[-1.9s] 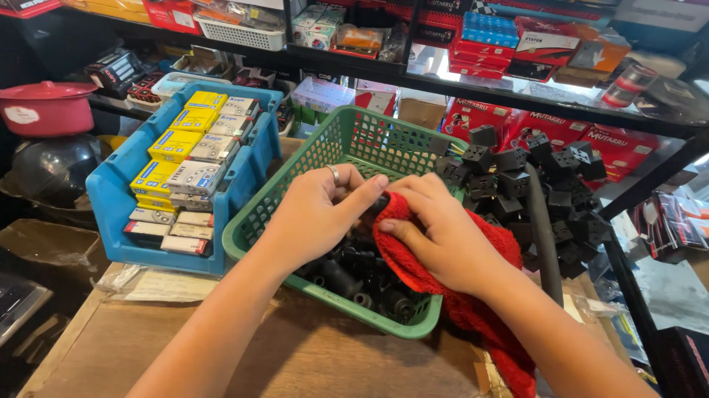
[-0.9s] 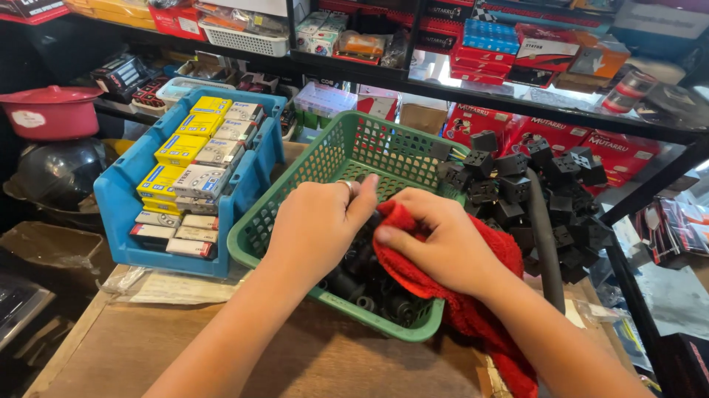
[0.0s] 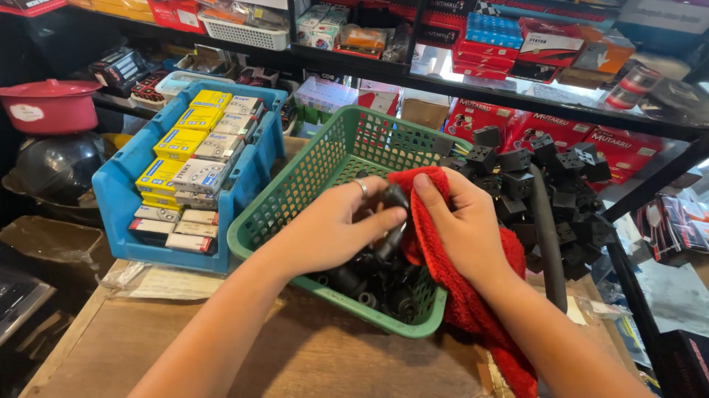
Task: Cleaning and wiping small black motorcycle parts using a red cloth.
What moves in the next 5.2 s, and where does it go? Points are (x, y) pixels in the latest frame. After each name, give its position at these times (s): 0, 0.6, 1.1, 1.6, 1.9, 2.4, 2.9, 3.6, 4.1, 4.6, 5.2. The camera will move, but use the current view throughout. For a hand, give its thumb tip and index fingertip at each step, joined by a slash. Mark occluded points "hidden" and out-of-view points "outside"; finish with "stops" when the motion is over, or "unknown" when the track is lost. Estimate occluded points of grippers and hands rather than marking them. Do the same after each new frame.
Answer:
red cloth: (468, 287) (463, 277) (464, 289) (473, 287) (477, 289) (476, 301) (473, 299) (470, 299) (470, 295) (470, 280) (470, 291)
black spark plug cap: (393, 212) (389, 193) (372, 209) (370, 197) (369, 197) (364, 201) (373, 205) (374, 191) (367, 177) (363, 178) (387, 196)
left hand: (402, 220)/(404, 211) (377, 198)/(384, 190) (398, 216)/(397, 229) (395, 201)/(376, 200) (388, 188)/(370, 194) (381, 188)/(366, 196) (397, 201)/(374, 199) (399, 197)/(391, 185) (368, 171)/(361, 162) (361, 191)/(362, 170) (388, 198)/(385, 178)
right hand: (409, 176)/(399, 199) (425, 164)/(421, 180) (408, 186)/(386, 186) (422, 196)/(397, 181) (416, 199)/(395, 182) (401, 213)/(402, 222) (400, 211)/(398, 217) (399, 214)/(404, 226) (406, 199)/(400, 205) (420, 173)/(409, 192) (412, 181)/(401, 227)

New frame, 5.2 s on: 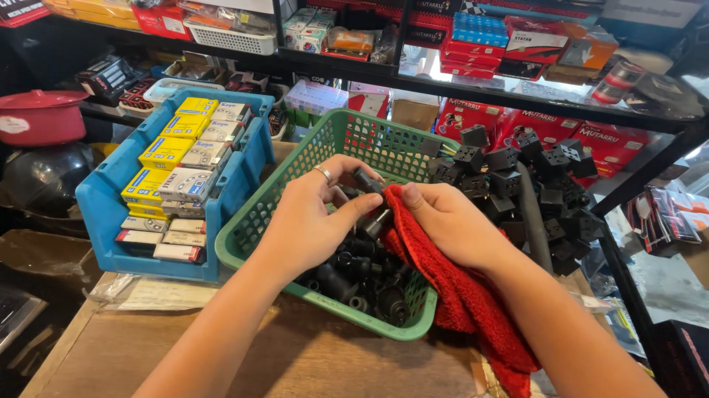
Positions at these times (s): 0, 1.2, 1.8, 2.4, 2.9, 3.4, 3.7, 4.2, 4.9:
black spark plug cap: (374, 197) (363, 189) (358, 174) (383, 212) (393, 205) (393, 199) (388, 199) (386, 207) (376, 214)
left hand: (376, 198)/(372, 178) (370, 195)/(360, 181) (371, 193)/(358, 177) (375, 190)/(354, 229) (383, 202)/(375, 214) (382, 195)/(372, 200) (390, 202)/(378, 204) (373, 185)/(369, 207) (360, 179)/(362, 197)
right hand: (399, 180)/(391, 227) (382, 208)/(388, 223) (403, 181)/(396, 185) (404, 185)/(388, 186) (409, 172)/(393, 167) (419, 171)/(405, 170) (394, 197)/(386, 187) (413, 170)/(395, 179) (396, 215)/(394, 205)

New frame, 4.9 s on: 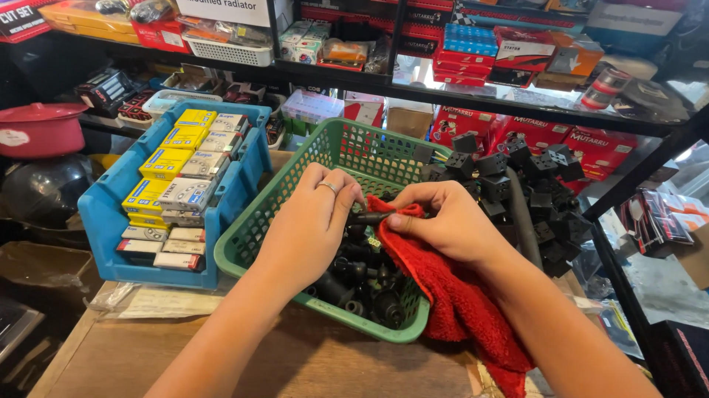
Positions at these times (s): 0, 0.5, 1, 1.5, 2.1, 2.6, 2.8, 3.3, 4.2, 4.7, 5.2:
red cloth: (456, 292) (455, 295) (457, 305) (453, 295) (453, 298) (454, 299) (454, 304) (457, 307) (450, 297) (454, 292) (464, 302)
black spark plug cap: (368, 218) (366, 217) (369, 203) (371, 195) (367, 203) (370, 201) (372, 201) (374, 206) (354, 188) (358, 189) (365, 200)
left hand: (351, 183)/(353, 201) (356, 190)/(346, 202) (364, 200)/(351, 188) (367, 193)/(347, 199) (368, 215)/(358, 200) (367, 211)/(360, 198) (368, 211)/(360, 197) (370, 219)/(361, 205) (353, 194)/(340, 184) (357, 193)/(344, 185) (362, 200)/(346, 191)
right hand: (388, 218)/(386, 208) (390, 216)/(391, 211) (377, 232)/(374, 222) (388, 201)/(379, 182) (377, 207)/(366, 195) (377, 207)/(367, 190) (377, 208)/(369, 189) (376, 216)/(369, 197) (398, 195)/(389, 176) (404, 180)/(401, 176) (389, 226)/(382, 194)

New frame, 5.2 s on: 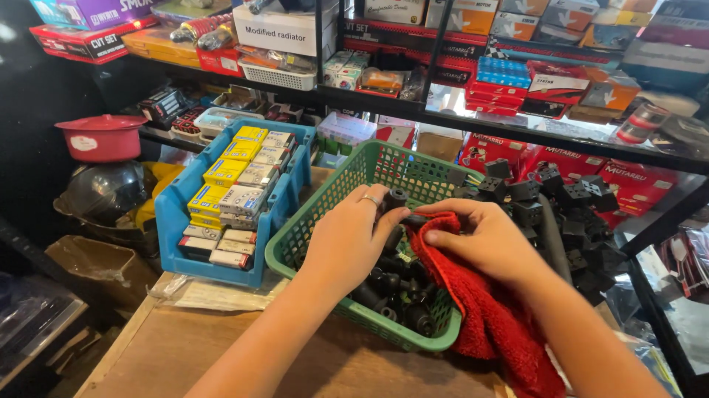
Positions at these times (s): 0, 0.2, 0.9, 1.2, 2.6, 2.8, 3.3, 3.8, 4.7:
red cloth: (493, 310) (490, 306) (489, 307) (484, 303) (486, 297) (486, 295) (490, 307) (488, 307) (601, 333)
black spark plug cap: (403, 210) (402, 211) (400, 208) (401, 211) (407, 192) (402, 196) (397, 201) (393, 204) (436, 227)
left hand: (403, 209)/(387, 201) (403, 209)/(387, 201) (398, 209)/(390, 192) (406, 216)/(390, 204) (399, 202)/(390, 188) (395, 194)/(394, 187) (393, 194)/(387, 188) (387, 194)/(387, 184) (418, 239)/(418, 216)
right hand: (424, 236)/(418, 206) (433, 239)/(420, 211) (431, 241)/(422, 220) (430, 228)/(423, 213) (447, 198)/(437, 205) (448, 201)/(432, 205) (428, 233)/(411, 220) (437, 227)/(436, 248) (576, 218)/(599, 252)

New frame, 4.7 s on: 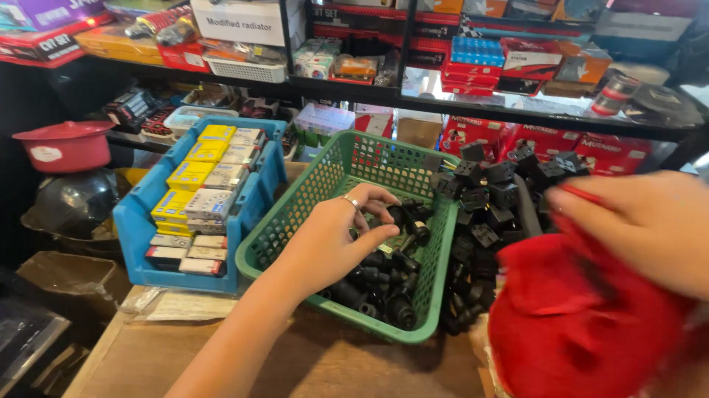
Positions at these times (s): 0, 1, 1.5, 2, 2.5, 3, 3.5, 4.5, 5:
red cloth: (582, 315) (550, 339) (483, 304) (487, 316) (454, 275) (455, 294) (464, 279) (461, 289) (454, 262)
black spark plug cap: hidden hidden (366, 254) (353, 240) (355, 209) (365, 215) (374, 202) (374, 196) (363, 174)
left hand: (394, 232)/(394, 208) (376, 227)/(379, 225) (389, 286)/(372, 262) (366, 191)/(356, 209) (378, 208)/(359, 185) (377, 220)/(375, 193) (376, 202)/(376, 202) (373, 200)/(370, 201) (377, 177)/(370, 175)
right hand: (553, 199)/(577, 233) (497, 286)/(499, 285) (436, 189)/(446, 163) (396, 254)/(394, 249) (417, 179)/(403, 167) (381, 217)/(377, 201) (417, 178)/(408, 187) (407, 181)/(392, 183) (394, 183)/(385, 158)

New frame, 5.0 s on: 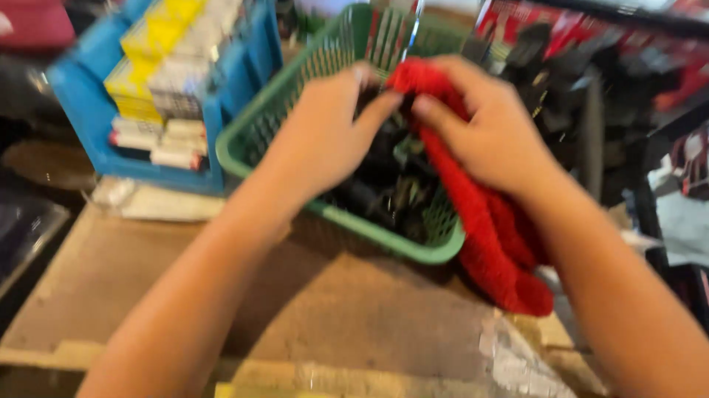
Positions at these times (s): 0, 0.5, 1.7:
red cloth: (482, 205) (479, 226) (479, 263)
black spark plug cap: (379, 93) (381, 114) (376, 158)
left hand: (396, 96)/(386, 96) (397, 120)/(379, 127) (390, 166)/(369, 166)
right hand: (417, 105)/(407, 72) (410, 121)/(421, 114) (399, 167)/(422, 155)

